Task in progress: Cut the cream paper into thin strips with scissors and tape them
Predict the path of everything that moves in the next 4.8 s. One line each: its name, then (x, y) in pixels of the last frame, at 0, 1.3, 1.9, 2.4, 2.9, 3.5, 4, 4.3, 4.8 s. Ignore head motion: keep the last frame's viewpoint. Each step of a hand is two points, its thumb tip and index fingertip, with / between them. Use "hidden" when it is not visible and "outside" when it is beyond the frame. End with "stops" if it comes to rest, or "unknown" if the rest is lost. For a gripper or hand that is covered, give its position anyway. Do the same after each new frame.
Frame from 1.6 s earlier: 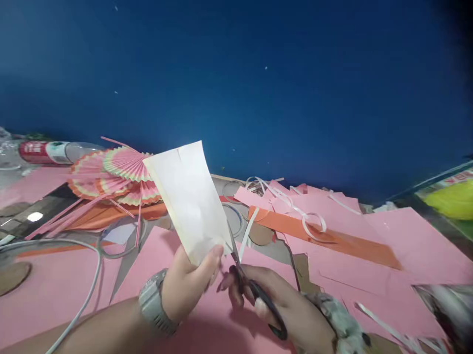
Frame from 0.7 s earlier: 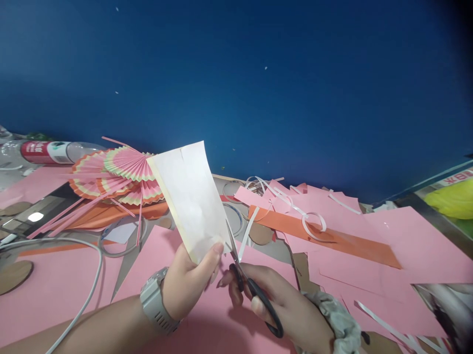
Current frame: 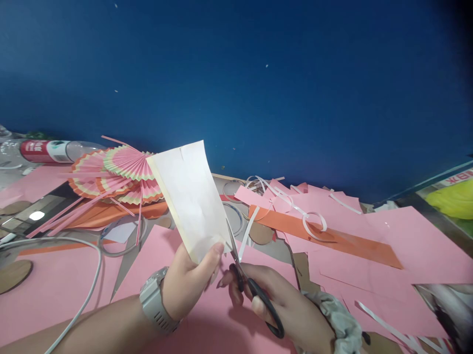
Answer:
black-handled scissors: (242, 273) (242, 272) (242, 273) (242, 272) (241, 271) (238, 266) (237, 263) stops
right hand: (251, 299)/(226, 290) (249, 290)/(233, 292) (249, 297)/(227, 291) (250, 294)/(227, 289) (250, 295)/(230, 290) (244, 293)/(230, 293) (240, 286)/(236, 296) (237, 287)/(240, 297) (237, 286)/(247, 296)

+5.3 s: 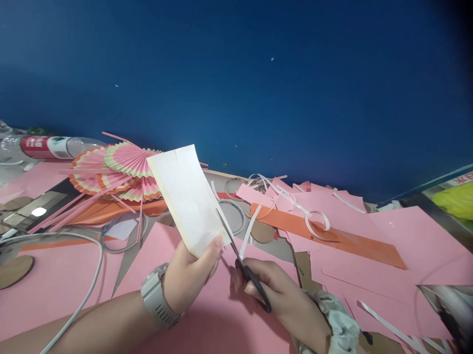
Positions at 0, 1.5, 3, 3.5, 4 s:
cream paper sheet: (187, 199) (187, 199) (186, 200) (197, 202) (206, 206)
left hand: (217, 236)/(216, 260) (217, 234)/(212, 261) (217, 236)/(215, 259) (204, 220)/(210, 215) (218, 229)/(220, 225)
right hand: (238, 281)/(240, 293) (237, 274)/(248, 296) (240, 272)/(245, 293) (238, 271)/(245, 292) (249, 274)/(238, 290)

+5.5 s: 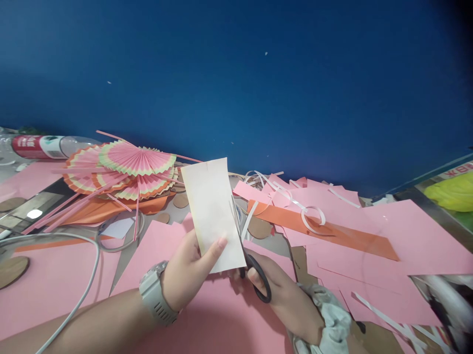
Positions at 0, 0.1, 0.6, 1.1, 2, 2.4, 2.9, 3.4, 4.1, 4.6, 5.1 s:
cream paper sheet: (213, 214) (213, 214) (212, 215) (212, 214) (211, 214) (211, 214) (223, 224) stops
left hand: (228, 238)/(235, 255) (228, 238)/(235, 259) (228, 237)/(233, 250) (227, 236)/(235, 251) (227, 236)/(233, 251) (227, 237)/(233, 246) (235, 246)/(238, 256) (238, 249)/(239, 262) (238, 250)/(238, 267) stops
right hand: (246, 263)/(238, 282) (247, 263)/(238, 282) (244, 262)/(233, 275) (242, 261)/(236, 277) (241, 260)/(235, 275) (239, 262)/(237, 278) (247, 259)/(234, 267) (248, 257)/(230, 243) (247, 259)/(231, 242) (246, 260)/(230, 245) (246, 257)/(231, 248)

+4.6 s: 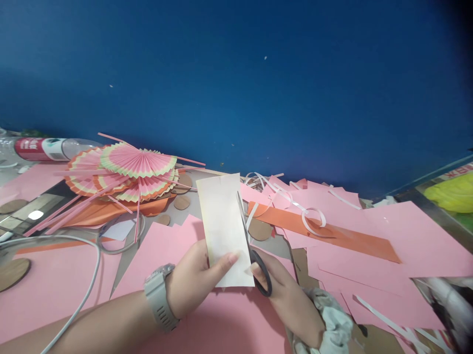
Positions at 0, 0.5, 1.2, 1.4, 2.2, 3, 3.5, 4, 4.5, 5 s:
cream paper sheet: (223, 229) (224, 229) (230, 234) (230, 235) (229, 236) (228, 235) (232, 240) (232, 240) (230, 250) (234, 260)
left hand: (238, 254)/(241, 267) (239, 252)/(240, 268) (242, 259)/(242, 274) (243, 260)/(242, 276) (243, 261)/(244, 276) (243, 262)/(243, 278) (245, 267)/(246, 276) (244, 268)/(244, 275) (229, 243)/(239, 255) (236, 249)/(238, 270)

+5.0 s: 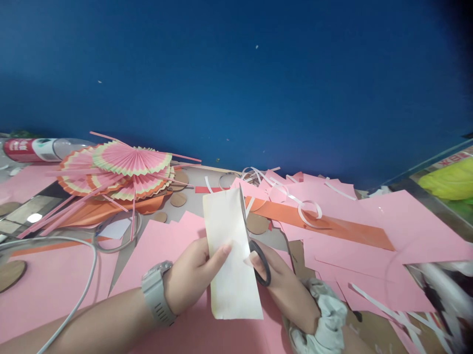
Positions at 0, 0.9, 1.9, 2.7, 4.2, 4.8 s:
cream paper sheet: (231, 254) (231, 253) (232, 258) (236, 265) (223, 214) (186, 193)
black-handled scissors: (248, 237) (248, 235) (250, 235) (252, 233) (260, 240) (236, 254)
left hand: (232, 243)/(235, 263) (233, 243)/(236, 263) (234, 249)/(237, 270) (239, 257)/(237, 282) (232, 244)/(239, 259) (212, 230)/(205, 259)
right hand: (242, 251)/(226, 239) (242, 251)/(227, 247) (246, 246)/(227, 239) (246, 246)/(236, 251) (237, 253)/(245, 258) (240, 276)/(229, 280)

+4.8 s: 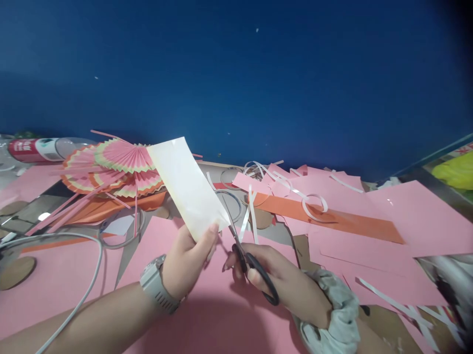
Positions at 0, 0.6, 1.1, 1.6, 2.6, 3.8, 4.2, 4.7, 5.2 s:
left hand: (214, 224)/(208, 254) (218, 227)/(211, 256) (213, 223)/(206, 254) (215, 224)/(209, 250) (217, 226)/(221, 240) (222, 229)/(222, 250) (220, 230)/(223, 253) (213, 219)/(227, 221) (213, 220)/(227, 222)
right hand: (243, 269)/(232, 274) (243, 270)/(233, 277) (241, 267)/(245, 282) (242, 268)/(249, 282) (239, 267)/(240, 279) (236, 262)/(240, 275) stops

